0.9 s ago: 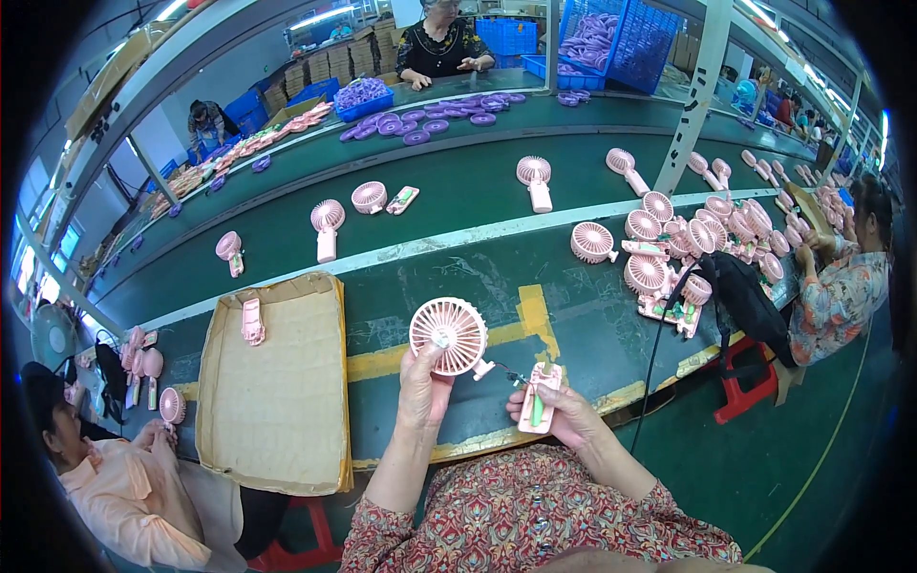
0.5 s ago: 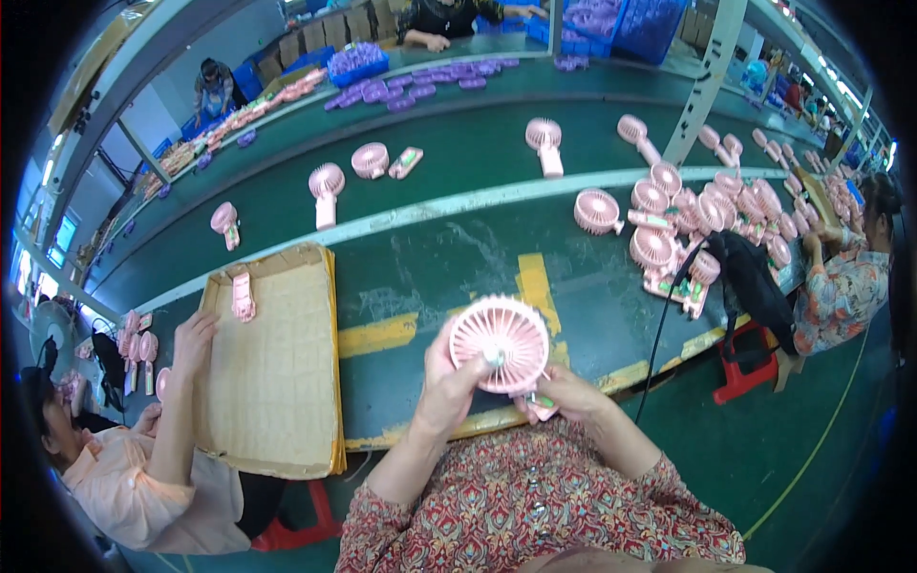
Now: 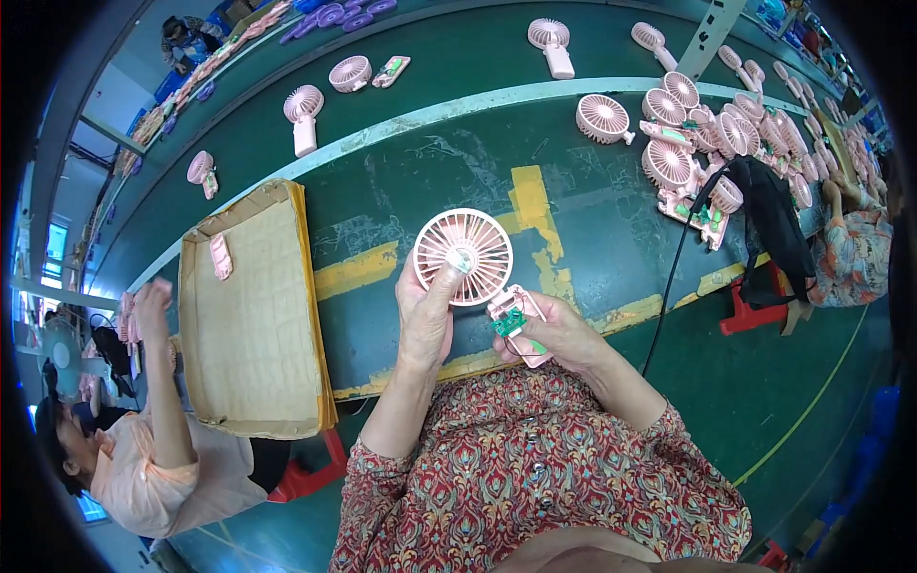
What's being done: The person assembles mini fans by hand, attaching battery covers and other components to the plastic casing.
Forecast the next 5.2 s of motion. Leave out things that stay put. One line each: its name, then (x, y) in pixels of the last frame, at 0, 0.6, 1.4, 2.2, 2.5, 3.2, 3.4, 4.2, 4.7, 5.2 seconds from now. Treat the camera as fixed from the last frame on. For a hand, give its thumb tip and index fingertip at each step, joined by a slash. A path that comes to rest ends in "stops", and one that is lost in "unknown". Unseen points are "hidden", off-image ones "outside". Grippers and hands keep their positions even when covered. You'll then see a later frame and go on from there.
pink mini fan with open handle: (483, 282) (486, 274) (498, 257) stops
left hand: (457, 257)/(451, 234) (465, 252)/(459, 234) (501, 298)/(500, 271) (490, 290)/(491, 276) (486, 287)/(488, 278) (487, 291)/(486, 286) (486, 292)/(486, 286) (493, 299)/(502, 273) (494, 310)/(505, 274) (498, 289)/(508, 263)
right hand: (508, 318)/(495, 315) (513, 291)/(496, 298) (510, 279)/(498, 286) (522, 271)/(499, 277) (529, 261)/(500, 279) (523, 265)/(496, 278) (521, 267)/(496, 281) (519, 272)/(497, 281) (508, 294)/(495, 279) (517, 274)/(497, 276)

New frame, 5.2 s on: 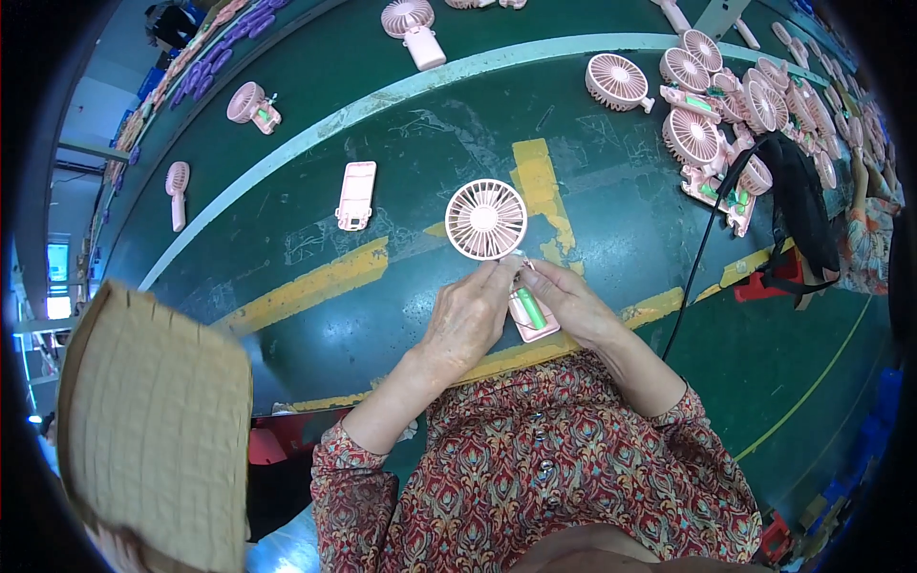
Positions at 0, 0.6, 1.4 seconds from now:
pink mini fan with open handle: (502, 249) (502, 245) (509, 232)
pink battery cover: (355, 195) (366, 188) (468, 265)
left hand: (505, 291)/(515, 261) (379, 222)/(358, 196) (459, 300)/(452, 247)

